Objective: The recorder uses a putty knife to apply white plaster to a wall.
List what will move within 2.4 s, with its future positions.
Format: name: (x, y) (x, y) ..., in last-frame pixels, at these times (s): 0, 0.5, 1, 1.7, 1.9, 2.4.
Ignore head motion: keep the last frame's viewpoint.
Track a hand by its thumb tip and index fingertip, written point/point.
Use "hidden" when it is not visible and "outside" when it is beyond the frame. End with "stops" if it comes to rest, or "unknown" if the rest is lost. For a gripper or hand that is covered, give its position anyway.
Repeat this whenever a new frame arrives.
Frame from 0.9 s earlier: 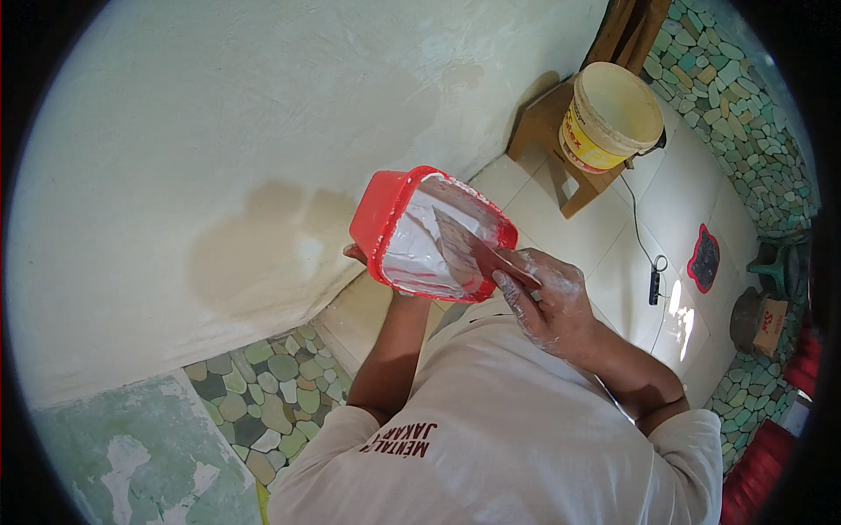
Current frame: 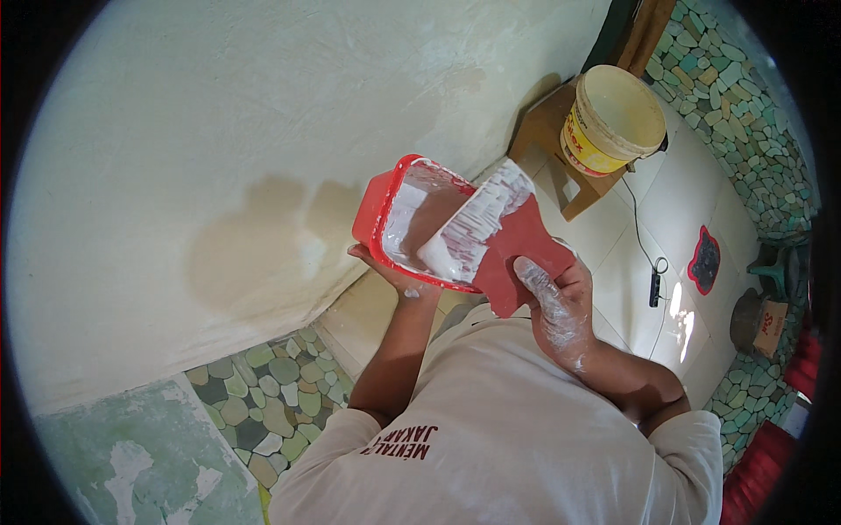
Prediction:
red plastic tub of plaster: hidden (431, 229) (434, 231) (470, 218) (471, 219) (428, 241)
red putty knife: (502, 236) (527, 218) (523, 217) (543, 194) (543, 183) (512, 132)
right hand: (520, 265)/(514, 245) (542, 257)/(546, 231) (551, 244)/(554, 219) (564, 209)/(558, 195) (562, 196)/(554, 183) (516, 140)/(514, 136)

